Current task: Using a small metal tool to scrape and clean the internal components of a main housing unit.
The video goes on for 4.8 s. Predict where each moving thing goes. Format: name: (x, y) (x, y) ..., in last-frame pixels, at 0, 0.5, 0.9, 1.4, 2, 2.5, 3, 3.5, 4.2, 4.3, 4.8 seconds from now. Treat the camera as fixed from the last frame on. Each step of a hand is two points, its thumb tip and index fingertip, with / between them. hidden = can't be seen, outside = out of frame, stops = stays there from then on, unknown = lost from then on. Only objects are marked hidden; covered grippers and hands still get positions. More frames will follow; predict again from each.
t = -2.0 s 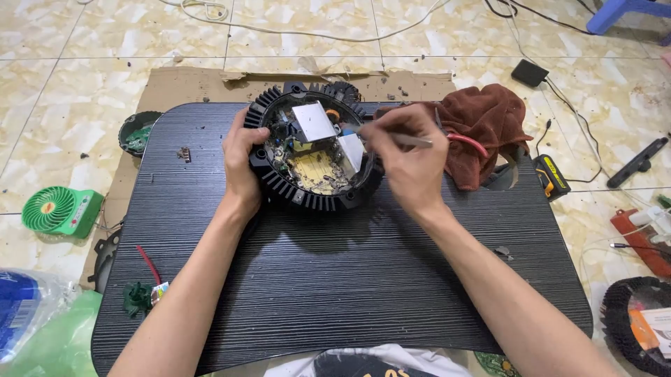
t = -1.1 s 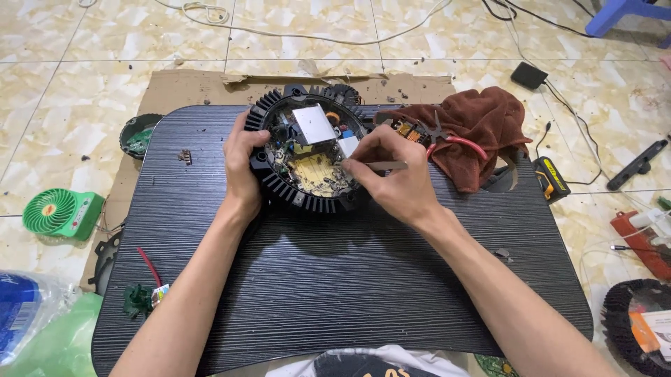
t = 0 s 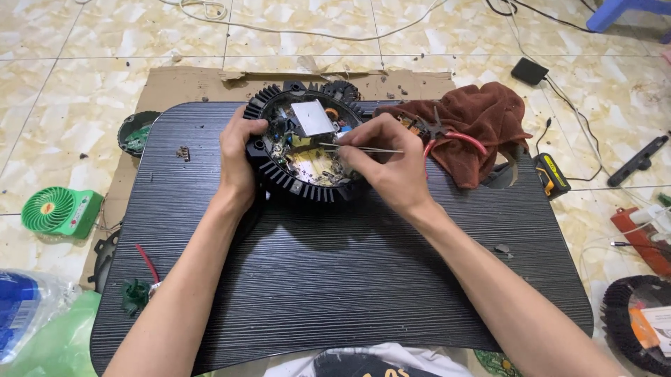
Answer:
metal tweezers: (362, 148) (352, 135) (350, 133) (350, 119) (347, 123) (349, 130) (353, 123) (354, 124) (351, 127) (352, 126) (361, 137)
left hand: (258, 125)/(258, 107) (256, 128)/(265, 112) (260, 128)/(249, 104) (262, 133)/(257, 108) (269, 133)/(280, 108) (271, 126)/(270, 101) (273, 138)/(279, 120) stops
right hand: (336, 151)/(352, 145) (329, 149)/(336, 140) (328, 138)/(336, 133) (325, 138)/(328, 136) (325, 135)/(328, 131) (328, 130)/(336, 137) (325, 130)/(343, 136) (330, 132)/(353, 131) (336, 133)/(356, 129) (336, 132)/(357, 128) (332, 134)/(352, 145)

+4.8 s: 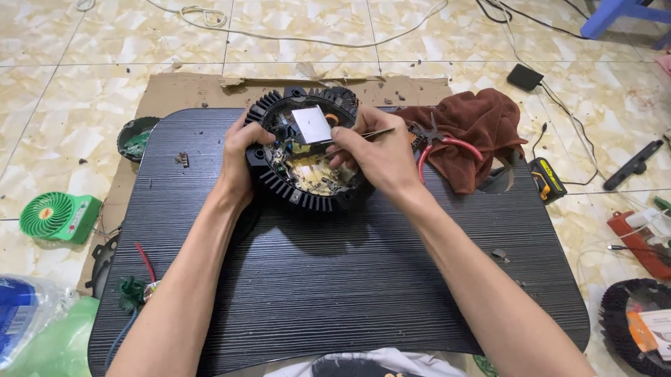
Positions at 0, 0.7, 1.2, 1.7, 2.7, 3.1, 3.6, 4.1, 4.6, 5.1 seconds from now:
metal tweezers: (360, 139) (351, 124) (359, 136) (351, 137) (419, 127) (349, 160) (345, 144) (341, 125) (344, 156) (341, 127)
right hand: (332, 136)/(351, 147) (331, 132)/(352, 133) (333, 135)/(351, 145) (316, 134)/(339, 150) (403, 99)/(409, 119) (319, 160)/(329, 157) (321, 141)/(338, 153) (321, 135)/(335, 145) (318, 143)/(331, 162) (315, 138)/(333, 147)

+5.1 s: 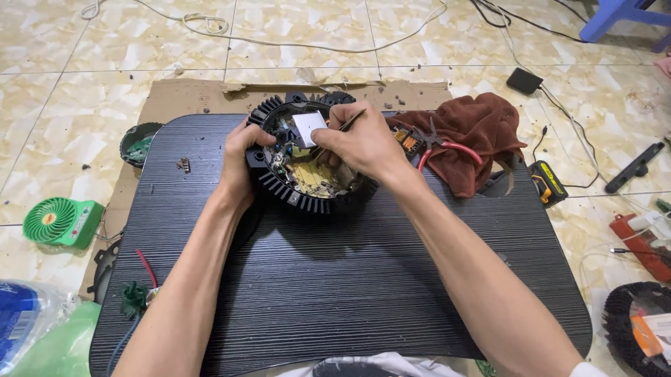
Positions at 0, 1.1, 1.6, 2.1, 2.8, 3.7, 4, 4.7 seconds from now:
metal tweezers: (340, 132) (346, 142) (352, 151) (346, 147) (351, 156) (356, 156) (338, 159) (328, 148)
right hand: (314, 143)/(332, 151) (311, 132)/(333, 156) (314, 134)/(333, 164) (310, 137)/(335, 160) (314, 148)/(336, 169) (317, 151)/(333, 154) (308, 155)/(318, 160) (300, 148)/(309, 161)

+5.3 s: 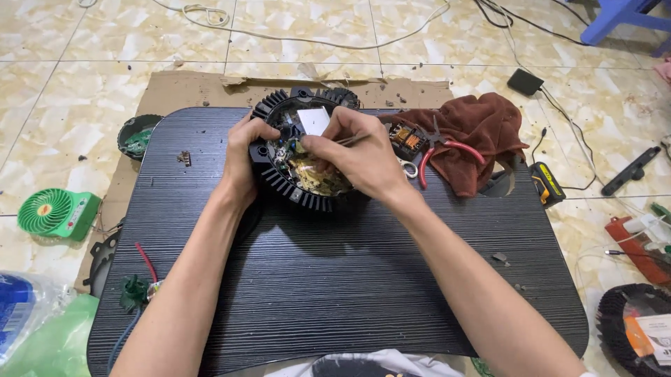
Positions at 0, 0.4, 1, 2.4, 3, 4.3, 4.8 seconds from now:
metal tweezers: (338, 145) (333, 155) (326, 160) (325, 164) (327, 165) (335, 173) (359, 163)
left hand: (275, 134)/(282, 128) (276, 136)/(283, 129) (275, 133)/(280, 125) (272, 137)/(277, 125) (271, 138)/(279, 127) (271, 141)/(279, 131) (274, 135)/(264, 112)
right hand: (305, 144)/(318, 148) (303, 155)/(316, 162) (313, 166)/(314, 158) (310, 164)/(321, 167) (306, 155)/(317, 169) (313, 166)/(324, 175) (326, 154)/(330, 158)

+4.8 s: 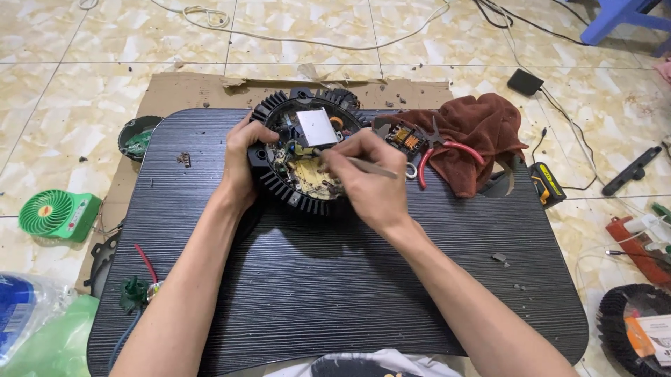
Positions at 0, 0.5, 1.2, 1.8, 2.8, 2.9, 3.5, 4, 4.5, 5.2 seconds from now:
metal tweezers: (359, 163) (388, 162) (384, 157) (386, 166) (382, 171) (381, 173) (386, 144) (369, 173) (391, 162) (363, 167)
left hand: (274, 136)/(264, 113) (268, 142)/(277, 128) (262, 147)/(265, 141) (262, 139)/(285, 140) (263, 131)/(282, 132) (259, 131)/(283, 132) (270, 133)/(287, 144) (275, 137)/(283, 147) (266, 133)/(272, 132) (271, 127)/(265, 120)
right hand: (325, 155)/(330, 159) (359, 138)/(357, 143) (356, 140)/(354, 136) (355, 157)/(357, 145) (350, 165)/(357, 159) (348, 165)/(355, 160) (353, 150)/(360, 141) (344, 170)/(361, 171) (350, 149)/(367, 161) (330, 160)/(350, 164)

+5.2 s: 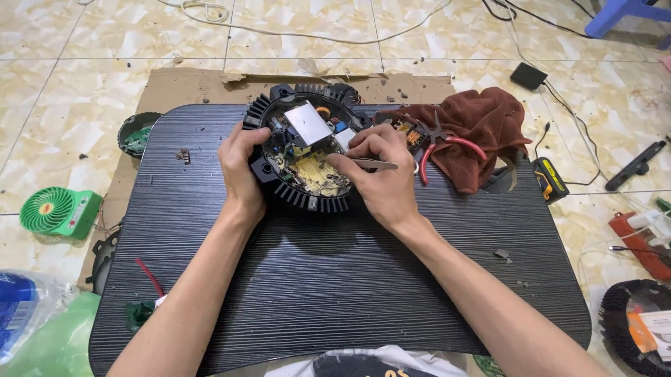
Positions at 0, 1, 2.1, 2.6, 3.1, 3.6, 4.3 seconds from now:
metal tweezers: (362, 163) (370, 166) (383, 165) (364, 170) (425, 142) (386, 176) (392, 170)
left hand: (269, 124)/(262, 116) (260, 137)/(255, 122) (261, 135)/(272, 136) (260, 136)/(250, 123) (261, 137)/(255, 123) (270, 117)/(281, 110) (252, 125)/(266, 118)
right hand: (328, 156)/(348, 161) (333, 162)/(355, 165) (346, 158)/(363, 162) (335, 168)/(347, 166) (400, 125)/(408, 140) (349, 169)/(365, 168) (358, 160)/(371, 166)

